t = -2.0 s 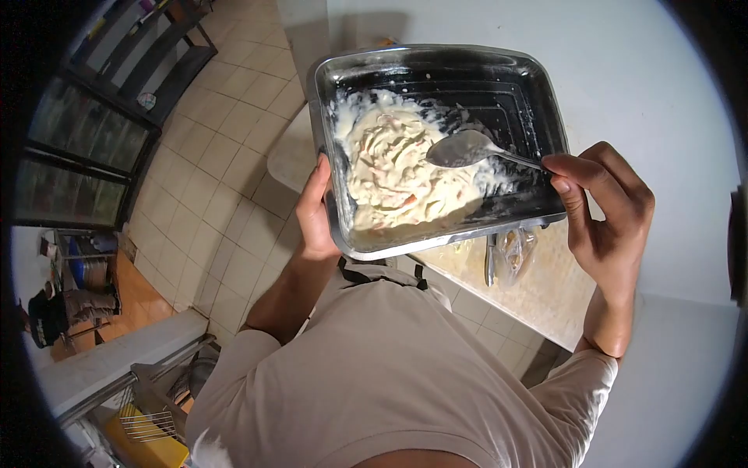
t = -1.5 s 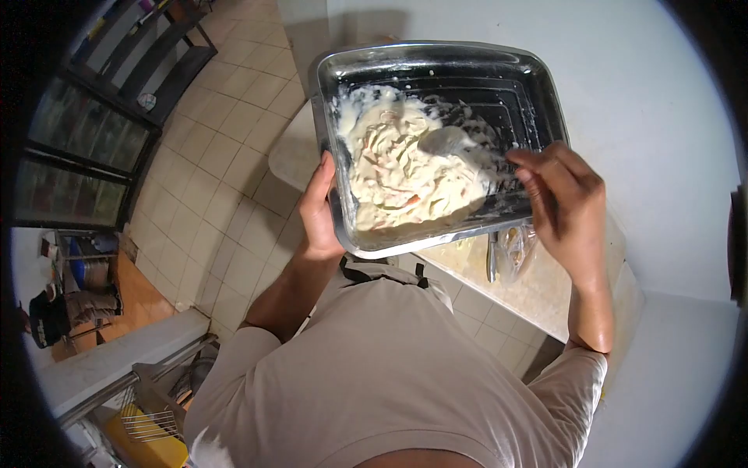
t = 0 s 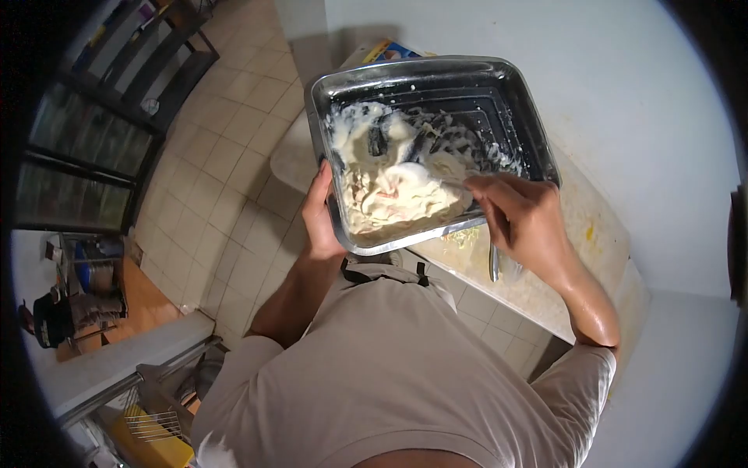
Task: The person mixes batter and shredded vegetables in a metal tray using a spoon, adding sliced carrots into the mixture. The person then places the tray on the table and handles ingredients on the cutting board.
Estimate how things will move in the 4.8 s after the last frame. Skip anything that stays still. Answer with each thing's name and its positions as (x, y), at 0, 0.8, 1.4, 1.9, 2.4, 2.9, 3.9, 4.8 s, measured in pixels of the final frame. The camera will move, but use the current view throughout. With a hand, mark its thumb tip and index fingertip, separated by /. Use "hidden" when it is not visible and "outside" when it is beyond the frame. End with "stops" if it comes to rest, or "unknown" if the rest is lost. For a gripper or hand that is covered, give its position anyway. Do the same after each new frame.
rectangular metal tray: (429, 150) (429, 141) (422, 145) (429, 146) (423, 152) (417, 158) (419, 148) (400, 157)
metal spoon: (442, 180) (470, 177) (449, 129) (420, 172) (454, 122) (381, 165) (436, 154) (424, 164)
left hand: (322, 164)/(357, 145) (334, 166)/(370, 141) (323, 161)/(360, 143) (323, 160)/(357, 140) (313, 154)/(351, 143) (306, 141)/(345, 136) (309, 157)/(346, 141) (293, 167)/(328, 152)
right hand: (485, 202)/(473, 185) (503, 195)/(496, 182) (497, 154)/(476, 131) (476, 183)/(451, 172) (494, 139)/(479, 124) (429, 175)/(403, 163) (470, 179)/(460, 163) (452, 192)/(446, 175)

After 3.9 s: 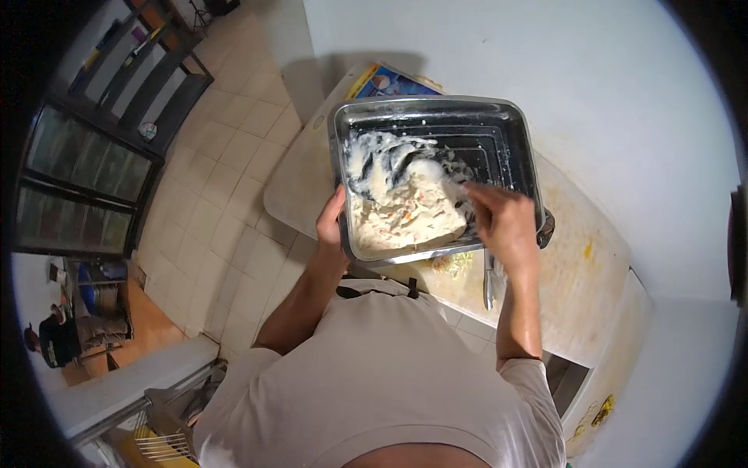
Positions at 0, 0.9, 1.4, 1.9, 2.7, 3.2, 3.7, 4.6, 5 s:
rectangular metal tray: (434, 175) (418, 184) (415, 185) stops
metal spoon: (450, 180) (440, 189) (442, 188) (444, 180) (435, 150) (441, 153) (446, 160) (414, 164) (398, 160)
left hand: (337, 187)/(369, 172) (324, 196)/(353, 182) (322, 197)/(350, 182) (322, 197)/(352, 181) (322, 201)/(351, 182) (321, 203)/(349, 184) (322, 202)/(351, 184) stops
right hand: (480, 199)/(470, 186) (465, 213)/(459, 197) (464, 214)/(458, 196) (468, 207)/(461, 190) (466, 170)/(455, 155) (470, 171)/(458, 158) (475, 181)/(461, 168) (451, 178)/(434, 166) (433, 173)/(418, 165)

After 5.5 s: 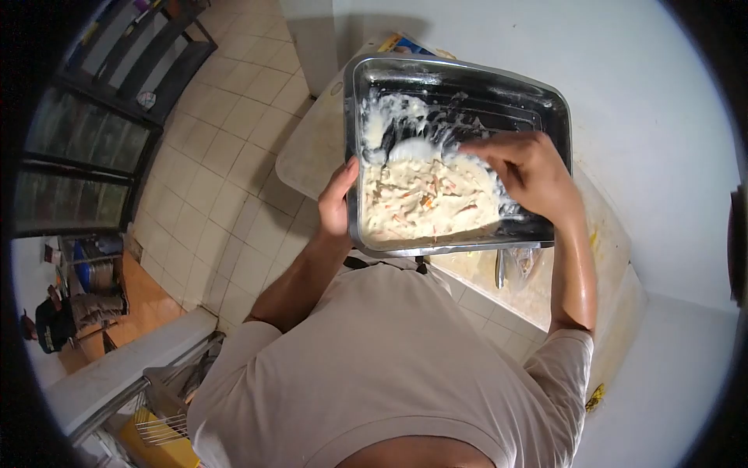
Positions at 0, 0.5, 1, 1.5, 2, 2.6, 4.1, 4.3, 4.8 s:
metal spoon: (445, 150) (454, 158) (457, 129) (450, 174) (485, 192) (509, 205) (476, 118) (451, 129) (436, 131)
right hand: (493, 153)/(467, 145) (504, 162)/(478, 149) (505, 146)/(485, 130) (496, 174)/(479, 171) (533, 199)/(517, 189) (560, 228)/(550, 211) (512, 137)/(500, 121) (496, 146)/(477, 131) (482, 138)/(460, 130)

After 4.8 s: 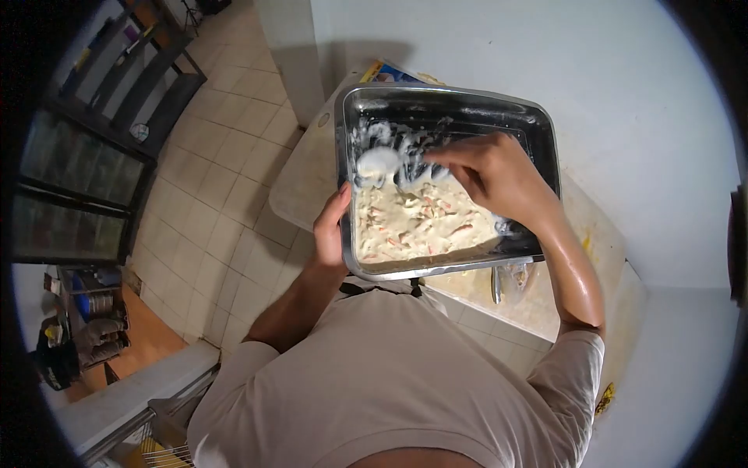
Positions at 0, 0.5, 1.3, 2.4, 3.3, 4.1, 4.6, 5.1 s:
rectangular metal tray: (445, 179) (446, 179) (446, 163) (448, 161) (449, 165) (440, 168) stops
metal spoon: (411, 159) (412, 172) (520, 171) (533, 187) (438, 238) (500, 197) (451, 212) (496, 175)
right hand: (455, 161)/(433, 156) (456, 170)/(434, 165) (550, 193)/(542, 178) (563, 205)/(555, 193) (474, 270)/(463, 249) (531, 223)/(521, 202) (490, 253)/(476, 226) (524, 209)/(516, 187)

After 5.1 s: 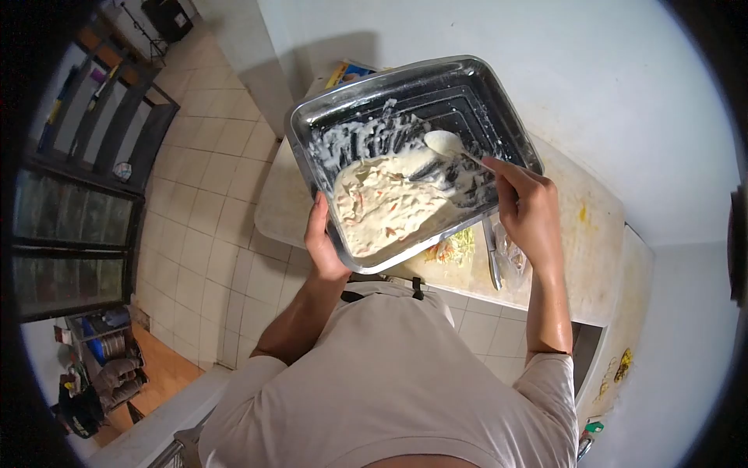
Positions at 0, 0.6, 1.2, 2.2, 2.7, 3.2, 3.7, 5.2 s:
rectangular metal tray: (413, 158) (414, 163) (404, 178) (418, 169) (424, 158) (422, 160) (419, 161) (413, 168)
metal spoon: (470, 156) (412, 227) (381, 187) (427, 220) (512, 176) (455, 210) (419, 237) (410, 235)
left hand: (312, 196)/(347, 174) (311, 192)/(357, 175) (306, 193)/(347, 180) (307, 199)/(347, 179) (318, 202)/(354, 178) (325, 200)/(364, 176) (318, 197)/(351, 173) (312, 195)/(344, 175)
right hand: (504, 186)/(492, 164) (464, 240)/(438, 227) (430, 182)/(402, 177) (474, 242)/(456, 222) (546, 189)/(537, 180) (487, 232)/(477, 217) (461, 279)/(443, 252) (464, 251)/(444, 239)

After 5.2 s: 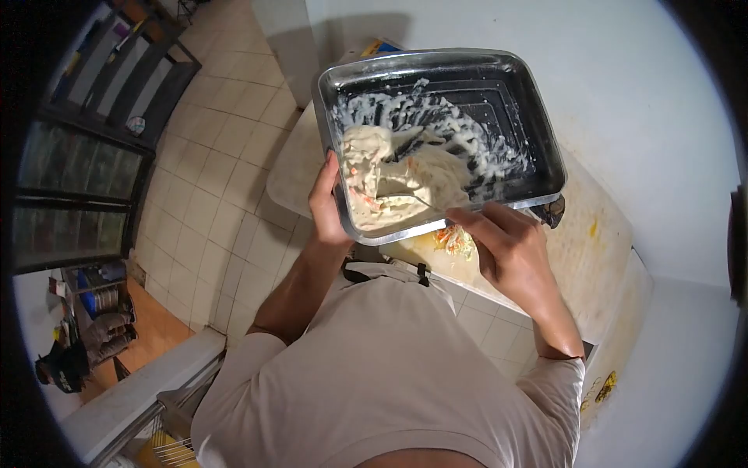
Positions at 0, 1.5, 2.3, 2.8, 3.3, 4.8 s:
metal spoon: (425, 205) (398, 187) (387, 189) (408, 130) (393, 138) (469, 189)
right hand: (478, 230)/(460, 213) (452, 208)/(432, 184) (445, 232)/(423, 201) (461, 126)/(430, 118) (420, 124)/(404, 128) (488, 187)/(486, 180)

